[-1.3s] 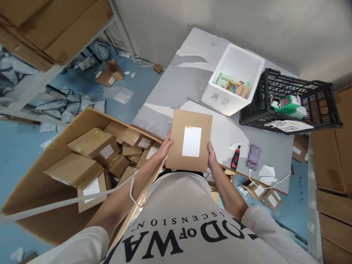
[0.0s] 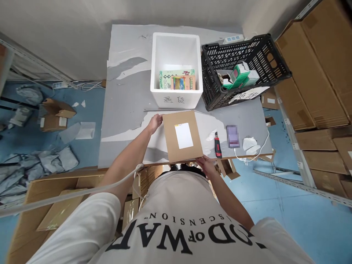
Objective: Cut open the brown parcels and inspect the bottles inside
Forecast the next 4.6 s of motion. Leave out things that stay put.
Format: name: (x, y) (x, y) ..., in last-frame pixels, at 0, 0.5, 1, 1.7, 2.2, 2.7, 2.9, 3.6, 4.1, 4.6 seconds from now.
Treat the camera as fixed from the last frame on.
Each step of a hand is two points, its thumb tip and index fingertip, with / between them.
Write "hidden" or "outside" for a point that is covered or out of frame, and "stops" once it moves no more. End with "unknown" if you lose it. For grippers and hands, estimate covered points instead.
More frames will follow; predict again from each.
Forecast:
left hand: (160, 114)/(168, 115) (158, 151)/(157, 145) (162, 154)/(161, 148) (155, 139)/(158, 144) unknown

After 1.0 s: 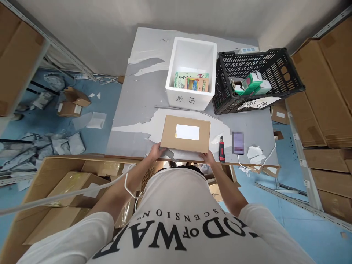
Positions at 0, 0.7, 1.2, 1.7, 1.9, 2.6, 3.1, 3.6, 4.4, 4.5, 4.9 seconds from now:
left hand: (167, 149)/(166, 144) (163, 133)/(164, 139) unknown
right hand: (199, 155)/(199, 148) (209, 139)/(206, 145) (202, 151)/(202, 145) (208, 141)/(207, 144) (208, 140)/(208, 145) (201, 151)/(202, 144) (211, 138)/(212, 144) (213, 139)/(209, 139) (209, 137)/(209, 141) (209, 134)/(209, 139) (209, 142)/(207, 139)

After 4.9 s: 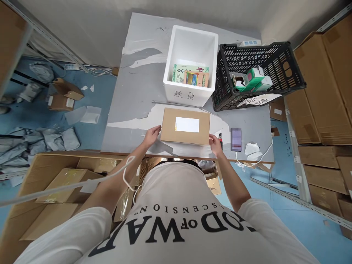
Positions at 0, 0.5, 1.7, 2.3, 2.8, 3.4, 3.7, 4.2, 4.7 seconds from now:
red and black utility knife: (221, 140) (221, 140) (226, 127) (171, 126) (172, 125) (202, 128) (225, 131) (233, 137) (227, 139)
left hand: (161, 130)/(163, 126) (165, 139)/(166, 135) (175, 144)/(176, 135) (175, 143)/(179, 136) (175, 143)/(179, 136) (176, 143)/(179, 136) (176, 143)/(179, 136) (184, 145)/(183, 128) (186, 146)/(186, 121)
right hand: (208, 139)/(206, 136) (204, 145)/(203, 140) (221, 131)/(224, 121) (186, 127)/(171, 125) (188, 127)/(171, 126) (215, 131)/(201, 129) (241, 137)/(220, 132) (229, 143)/(229, 134) (223, 146)/(222, 136)

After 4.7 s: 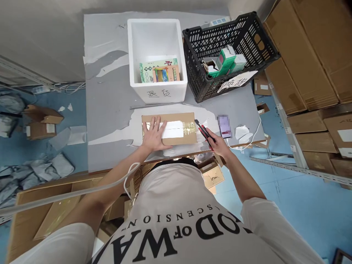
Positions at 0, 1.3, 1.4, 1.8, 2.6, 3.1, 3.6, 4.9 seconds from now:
brown cardboard parcel with white labels: (169, 130) (171, 128) (171, 128) (169, 126) (170, 130) (170, 129) (163, 126) (160, 128)
red and black utility knife: (205, 133) (201, 138) (203, 134) (188, 102) (200, 141) (195, 146) (189, 110) (198, 129)
left hand: (172, 147)/(166, 121) (144, 117)/(147, 115) (142, 121)/(147, 118) (148, 152)/(150, 147) (148, 118)/(145, 111) (149, 110)/(151, 108) (141, 143)/(138, 142) (167, 146)/(159, 120)
right hand: (208, 138)/(206, 128) (200, 141)/(201, 140) (202, 135)/(202, 135) (186, 102)/(186, 101) (197, 143)/(198, 141) (194, 148)/(194, 145) (188, 110)/(189, 109) (198, 134)/(196, 122)

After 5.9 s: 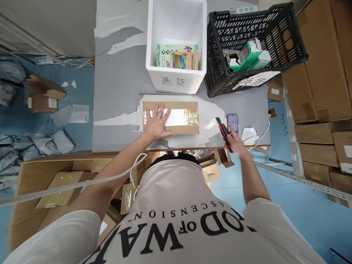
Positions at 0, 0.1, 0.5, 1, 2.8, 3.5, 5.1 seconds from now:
red and black utility knife: (224, 133) (215, 128) (206, 126) (206, 136) stops
crumpled white packing paper: hidden hidden hidden hidden (165, 114) (165, 114) (174, 108)
left hand: (176, 133)/(170, 109) (176, 130)/(171, 111) (171, 138)/(173, 126) (171, 136)/(172, 126) (150, 133)/(153, 109) (172, 129)/(169, 123) (164, 113)/(166, 110)
right hand: (226, 135)/(228, 126) (216, 134)/(218, 126) (206, 136)/(208, 127) (182, 117)/(179, 105) (188, 144)/(182, 141) (173, 124)/(177, 115) (186, 110)/(187, 108)

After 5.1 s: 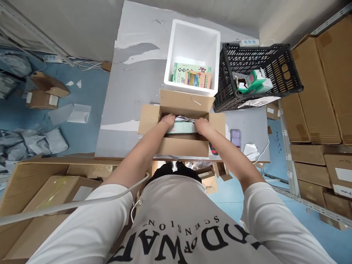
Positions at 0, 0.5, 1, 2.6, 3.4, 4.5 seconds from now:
crumpled white packing paper: (184, 120) (184, 120) (181, 119) (134, 141) (134, 136) (134, 136)
right hand: (195, 122)/(195, 120) (191, 126)/(190, 121) (188, 121)/(189, 121) (132, 158)/(132, 146) (193, 135)/(185, 117) (197, 130)/(189, 119)

